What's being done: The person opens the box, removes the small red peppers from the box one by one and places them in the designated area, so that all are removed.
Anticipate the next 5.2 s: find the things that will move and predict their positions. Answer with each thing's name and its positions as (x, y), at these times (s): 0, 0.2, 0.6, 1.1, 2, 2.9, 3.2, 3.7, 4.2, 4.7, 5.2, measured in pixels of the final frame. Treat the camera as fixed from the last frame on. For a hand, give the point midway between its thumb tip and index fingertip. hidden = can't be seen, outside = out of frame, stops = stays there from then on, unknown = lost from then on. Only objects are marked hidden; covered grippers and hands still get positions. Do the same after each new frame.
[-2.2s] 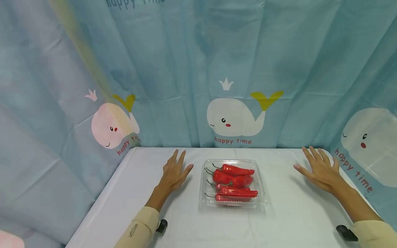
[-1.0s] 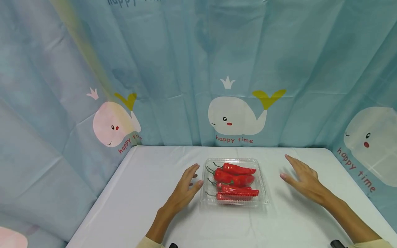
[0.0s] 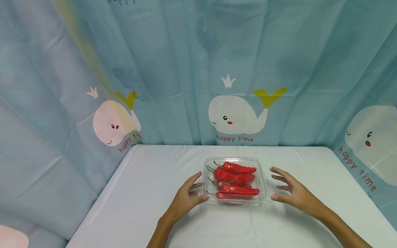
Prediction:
right hand: (269, 182) (267, 185) (265, 189) (264, 193) (263, 195) (263, 196) (264, 196) (264, 195) (264, 195) (263, 194) (266, 190)

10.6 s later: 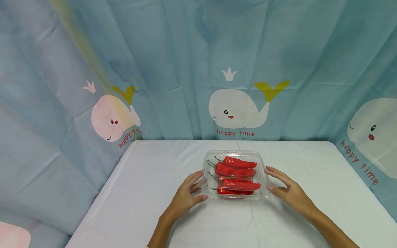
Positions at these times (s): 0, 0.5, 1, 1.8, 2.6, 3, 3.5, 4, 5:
right hand: (264, 180) (264, 175) (266, 167) (263, 157) (262, 154) (261, 154) (261, 155) (263, 157) (250, 164)

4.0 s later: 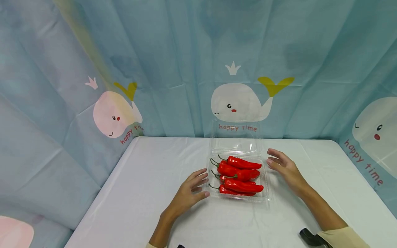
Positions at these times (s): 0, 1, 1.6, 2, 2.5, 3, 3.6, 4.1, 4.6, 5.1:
small red pepper: (247, 174) (247, 174) (247, 174) (247, 174) (247, 174) (247, 174) (246, 175) (246, 173) (247, 169) (251, 165)
right hand: (266, 156) (253, 162) (245, 169) (243, 171) (241, 172) (240, 175) (240, 176) (240, 175) (240, 170) (246, 161)

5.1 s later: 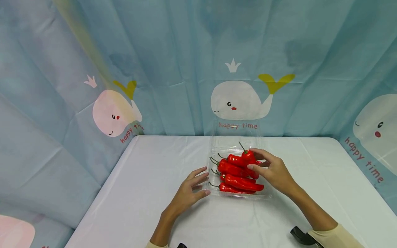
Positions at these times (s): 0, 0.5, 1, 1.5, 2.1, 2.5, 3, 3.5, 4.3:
small red pepper: (251, 163) (259, 165) (266, 165) (273, 166) (282, 168) (285, 170) (288, 173) (292, 175) (295, 177)
right hand: (246, 159) (256, 155) (264, 154) (272, 153) (283, 155) (286, 156) (288, 160) (291, 163) (295, 164)

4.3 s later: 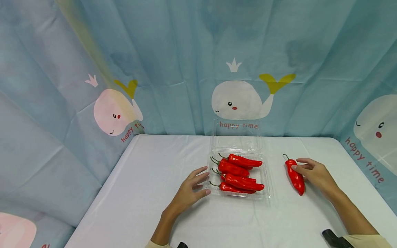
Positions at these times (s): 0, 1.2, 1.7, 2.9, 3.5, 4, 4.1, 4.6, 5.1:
right hand: (296, 164) (298, 165) (299, 163) (286, 156) (271, 157) (260, 162) (259, 163) (250, 169) (241, 173)

